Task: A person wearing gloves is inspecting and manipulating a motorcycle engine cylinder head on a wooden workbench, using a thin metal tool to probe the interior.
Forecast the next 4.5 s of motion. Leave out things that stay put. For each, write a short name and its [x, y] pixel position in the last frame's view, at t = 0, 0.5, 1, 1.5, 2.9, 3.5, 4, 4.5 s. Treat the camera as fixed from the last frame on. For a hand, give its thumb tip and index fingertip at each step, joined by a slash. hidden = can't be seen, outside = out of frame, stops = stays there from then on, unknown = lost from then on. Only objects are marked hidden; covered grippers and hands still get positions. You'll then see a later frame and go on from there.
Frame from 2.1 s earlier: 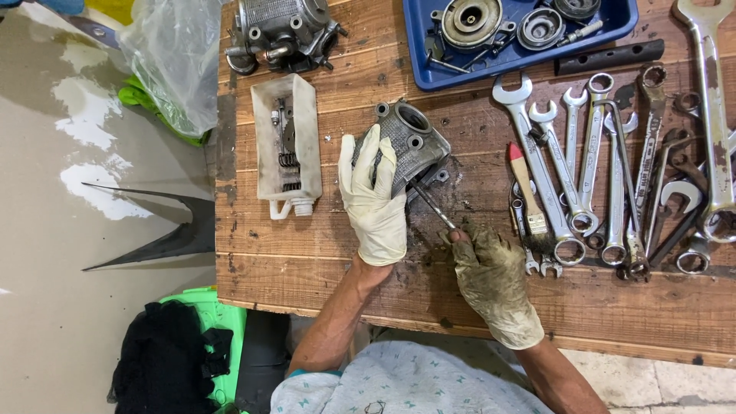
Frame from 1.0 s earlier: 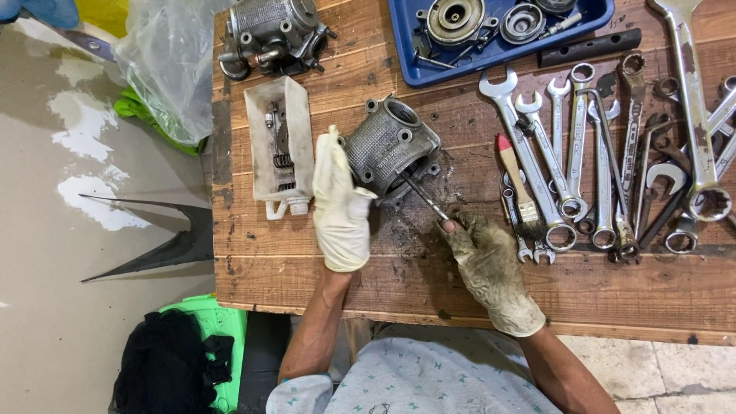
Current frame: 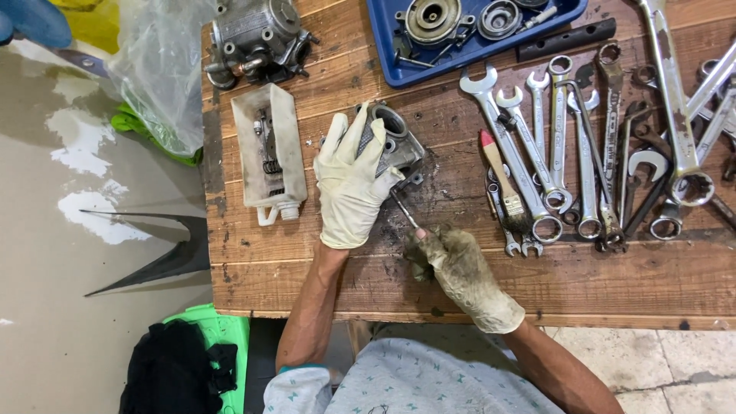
left hand: [405, 170]/[383, 119] [350, 194]/[322, 129] [390, 198]/[316, 141] [358, 194]/[358, 135] [380, 162]/[361, 134] [381, 164]/[363, 137] [375, 170]/[362, 138] [392, 175]/[355, 124]
right hand: [421, 227]/[424, 247] [423, 230]/[422, 250] [416, 227]/[415, 239] [436, 257]/[442, 265] [413, 233]/[434, 261] [411, 237]/[435, 259] [417, 239]/[422, 257] [420, 225]/[417, 237]

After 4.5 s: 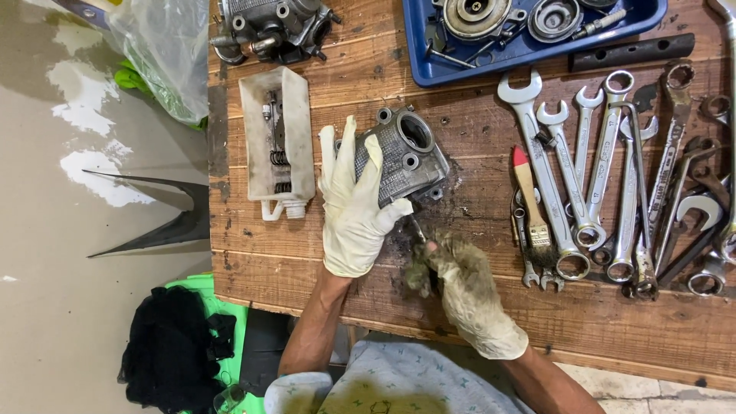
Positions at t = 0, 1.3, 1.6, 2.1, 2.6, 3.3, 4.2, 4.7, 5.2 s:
grey metal cylinder head: [398, 158] [402, 159] [404, 160] [406, 165] [411, 168] [411, 170] stops
left hand: [411, 204]/[375, 137] [362, 170]/[362, 131] [363, 176]/[364, 133] [364, 179]/[369, 131] [370, 173]/[370, 133] [372, 201]/[373, 134] [381, 197]/[374, 134] stops
right hand: [434, 250]/[429, 259] [424, 268]/[432, 288] [451, 270]/[445, 272] [436, 258]/[426, 266] [439, 252]/[437, 270] [436, 267]/[430, 269] [481, 295]/[476, 273] [506, 287]/[506, 274] [594, 269]/[600, 262]

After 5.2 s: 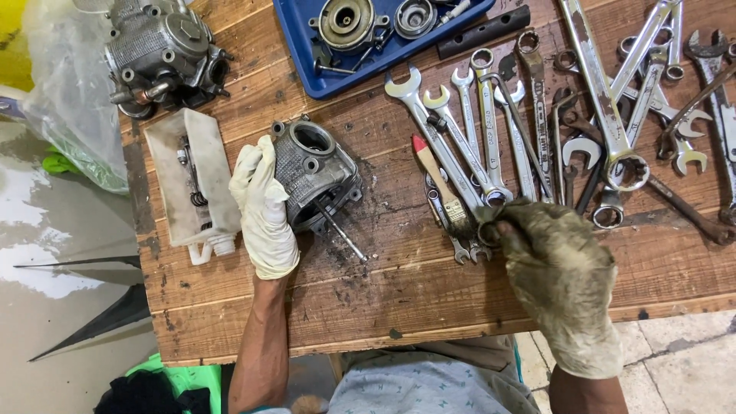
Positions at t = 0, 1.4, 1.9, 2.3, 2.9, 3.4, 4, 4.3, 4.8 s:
bent L-shaped socket wrench: [526, 149] [524, 116] [527, 139] stops
silver combination wrench: [519, 158] [516, 130] [518, 150] [518, 150] [518, 150] [518, 150] [525, 158] [519, 166] [519, 166]
right hand: [501, 220]/[502, 212] [528, 165]/[548, 167] [478, 218]/[480, 212] [458, 234]/[464, 219] [483, 227]/[485, 212] [485, 237]/[504, 199] [492, 254]/[510, 223] [561, 249]/[562, 242] [539, 264]/[550, 245]

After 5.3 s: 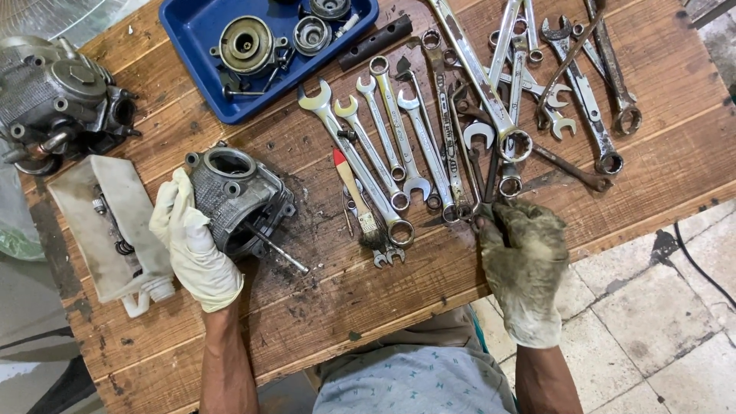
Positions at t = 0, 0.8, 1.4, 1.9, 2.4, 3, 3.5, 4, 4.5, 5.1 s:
dark rusty slim tool: [476, 178] [486, 181] [504, 209] [536, 221] [293, 253] [255, 256] [255, 251] [252, 248] stops
left hand: [195, 214]/[180, 181] [182, 229]/[181, 175] [183, 226]/[184, 172] [186, 227]/[181, 173] [244, 280]/[259, 277] [264, 250]/[282, 257] [257, 248]/[275, 260] [256, 248]/[271, 252] [254, 251]/[265, 255] [258, 257]/[271, 259]
right hand: [475, 223]/[488, 211] [495, 222]/[505, 211] [505, 254]/[511, 241] [533, 262]/[527, 250] [335, 293]/[319, 287] [299, 311]/[281, 311] [299, 273]/[310, 263] [305, 266]/[320, 277] [294, 266]/[311, 287] [299, 262]/[306, 275]

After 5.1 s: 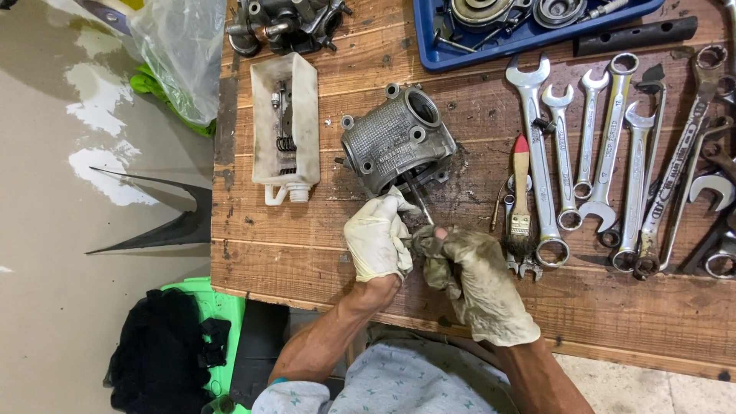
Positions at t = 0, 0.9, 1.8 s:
right hand: [439, 234]/[434, 248] [419, 243]/[445, 231] [433, 242]/[462, 230]

